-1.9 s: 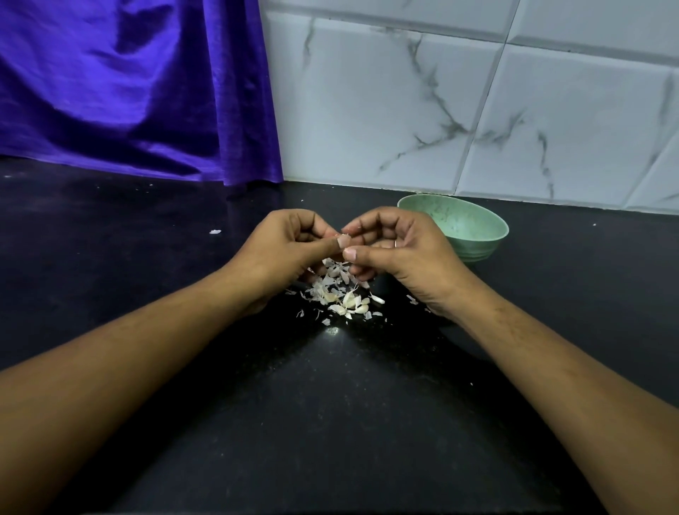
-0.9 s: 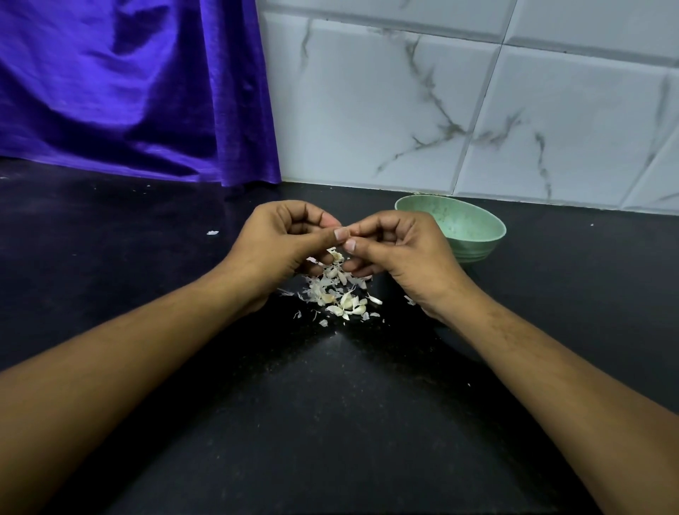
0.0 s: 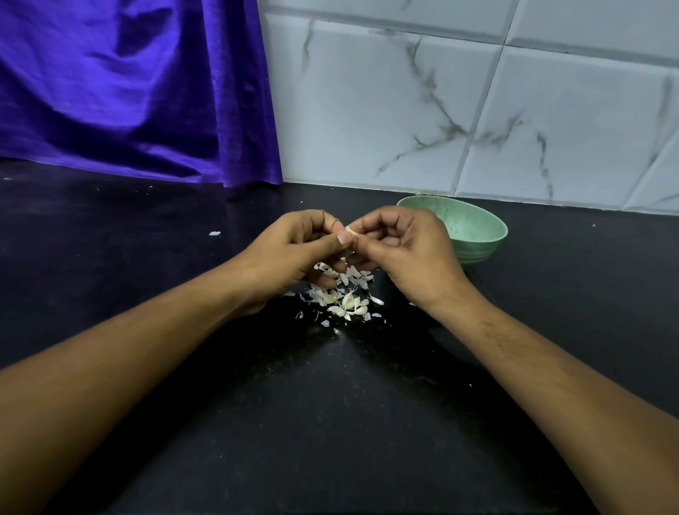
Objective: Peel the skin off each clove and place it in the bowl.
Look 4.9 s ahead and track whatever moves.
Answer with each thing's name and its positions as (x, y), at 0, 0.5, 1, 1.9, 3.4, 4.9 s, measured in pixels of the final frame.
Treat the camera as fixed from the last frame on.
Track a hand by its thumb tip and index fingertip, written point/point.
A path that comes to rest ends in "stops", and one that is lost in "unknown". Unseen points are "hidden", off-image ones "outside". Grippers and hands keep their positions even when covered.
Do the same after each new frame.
small garlic clove: (351, 233) (347, 228) (351, 228) (368, 195) (352, 224) (353, 218)
left hand: (352, 237)/(348, 245) (342, 229)/(338, 225) (345, 229)/(339, 229) (353, 225)/(354, 236) (346, 215)/(342, 217) (345, 220)/(339, 214)
right hand: (352, 241)/(350, 234) (351, 236)/(346, 231) (350, 241)/(349, 235) (366, 210)/(368, 200) (355, 229)/(347, 221) (358, 223)/(347, 214)

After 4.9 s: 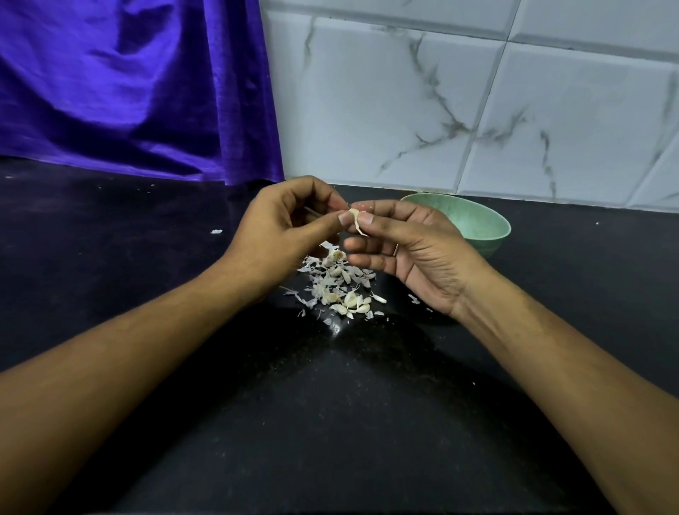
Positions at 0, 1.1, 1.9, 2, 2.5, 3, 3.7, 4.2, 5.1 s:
small garlic clove: (355, 216) (358, 222) (362, 214) (357, 218) (356, 227) (356, 232) (354, 230) (370, 209) (358, 223)
left hand: (347, 218)/(341, 212) (352, 219)/(348, 221) (343, 209)/(348, 207) (348, 216)/(348, 208) (352, 223)/(343, 218) (354, 224)/(344, 218) (351, 220)/(345, 224) (362, 247)/(357, 247) (354, 222)/(350, 217)
right hand: (361, 221)/(349, 212) (363, 224)/(349, 222) (364, 222)/(362, 214) (361, 230)/(356, 224) (357, 237)/(348, 231) (359, 239)/(354, 233) (356, 234)/(346, 221) (371, 219)/(362, 198) (357, 235)/(359, 225)

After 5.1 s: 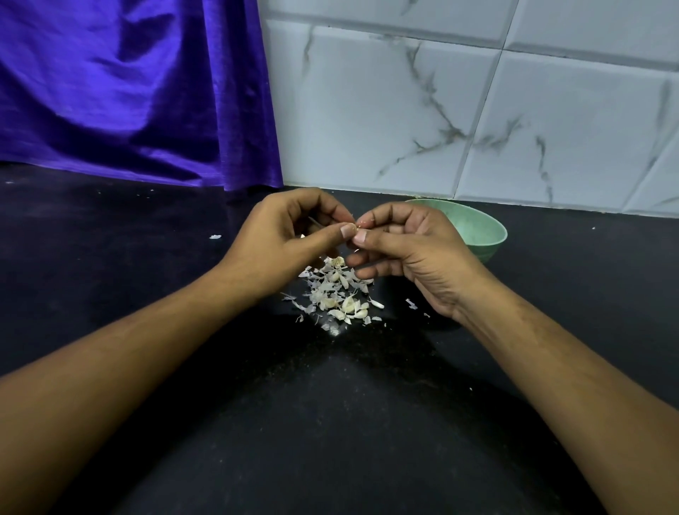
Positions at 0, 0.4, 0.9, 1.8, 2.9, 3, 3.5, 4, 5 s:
left hand: (351, 228)/(348, 223) (349, 226)/(343, 224) (349, 223)/(344, 224) (350, 228)/(348, 234) (347, 226)/(349, 219) (348, 228)/(347, 218) (347, 225)/(348, 228) (342, 234)/(343, 237) (325, 232)/(337, 245)
right hand: (355, 241)/(357, 231) (355, 235)/(352, 230) (357, 236)/(351, 228) (357, 227)/(350, 212) (357, 235)/(359, 223) (359, 233)/(358, 220) (359, 232)/(353, 222) (356, 240)/(356, 230) (357, 230)/(363, 219)

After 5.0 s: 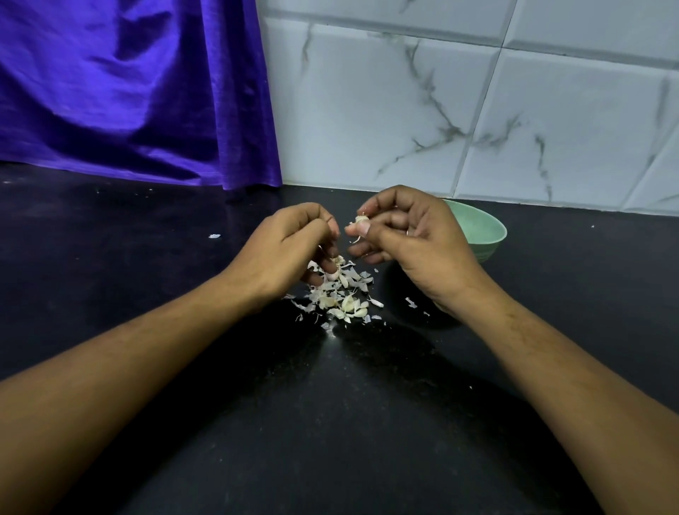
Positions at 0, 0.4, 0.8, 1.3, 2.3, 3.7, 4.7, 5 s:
small garlic clove: (362, 221) (357, 230) (352, 232) (348, 234) (353, 231) (363, 231) (360, 226) (360, 224)
left hand: (324, 231)/(336, 243) (353, 241)/(350, 241) (342, 235)/(345, 235) (338, 236)/(336, 246) (351, 232)/(348, 228) (339, 208)/(321, 253) (340, 211)/(334, 234) (342, 215)/(336, 236)
right hand: (357, 229)/(362, 218) (359, 233)/(364, 226) (354, 238)/(356, 231) (354, 236)/(348, 233) (358, 231)/(361, 226) (355, 241)/(355, 228) (361, 229)/(352, 224) (357, 225)/(356, 234)

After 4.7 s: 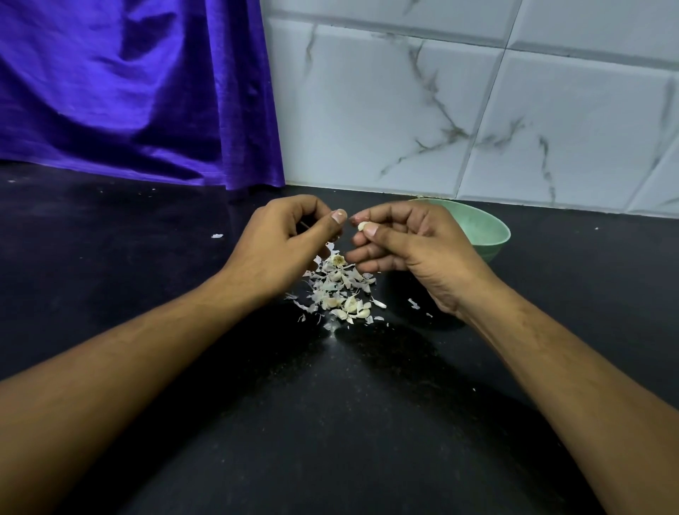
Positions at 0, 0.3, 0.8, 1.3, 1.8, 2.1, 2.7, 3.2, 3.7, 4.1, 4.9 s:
small garlic clove: (363, 226) (363, 225) (369, 220) (359, 235) (354, 234) (357, 229) (352, 246) (350, 236) (349, 229) (355, 221) (365, 219)
left hand: (343, 211)/(337, 234) (345, 216)/(340, 236) (347, 221)/(340, 237) (341, 219)/(343, 225) (348, 223)/(346, 237) (347, 229)/(349, 233) (353, 242)/(344, 255) (345, 237)/(341, 251) (342, 232)/(333, 249) (338, 239)/(337, 252) (350, 234)/(341, 229)
right hand: (364, 230)/(355, 225) (361, 226)/(359, 235) (361, 218)/(369, 247) (359, 242)/(348, 230) (357, 239)/(359, 233) (361, 241)/(359, 229) (358, 242)/(360, 237) (349, 254)/(344, 230) (351, 241)/(343, 220) (364, 220)/(355, 212) (372, 215)/(366, 209)

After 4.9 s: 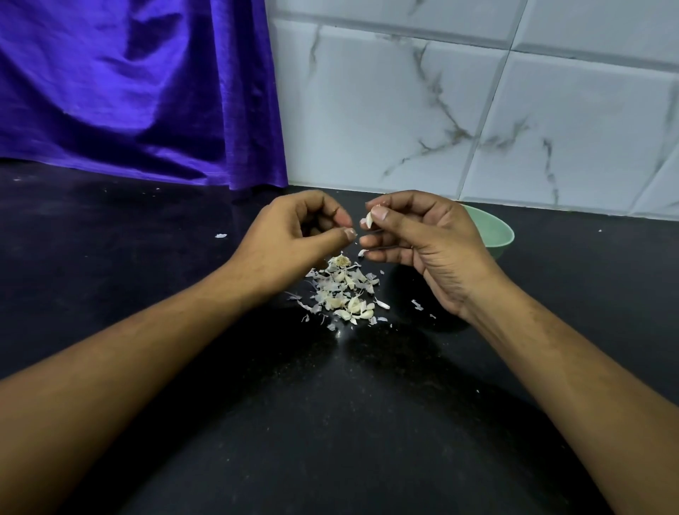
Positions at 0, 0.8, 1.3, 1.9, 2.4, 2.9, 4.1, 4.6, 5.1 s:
small garlic clove: (369, 220) (359, 233) (354, 240) (363, 228) (355, 242) (364, 229) (354, 248) (355, 237) (356, 231)
left hand: (354, 235)/(345, 230) (357, 234)/(351, 233) (351, 241)/(346, 244) (362, 230)/(356, 232) (350, 237)/(347, 245) (355, 237)/(327, 252) (353, 246)/(334, 262) (345, 243)/(346, 255) (344, 234)/(347, 246)
right hand: (376, 216)/(371, 210) (364, 236)/(362, 226) (360, 241)/(359, 236) (367, 236)/(366, 225) (357, 243)/(360, 236) (369, 232)/(367, 223) (355, 250)/(355, 252) (362, 236)/(351, 233) (365, 230)/(348, 228)

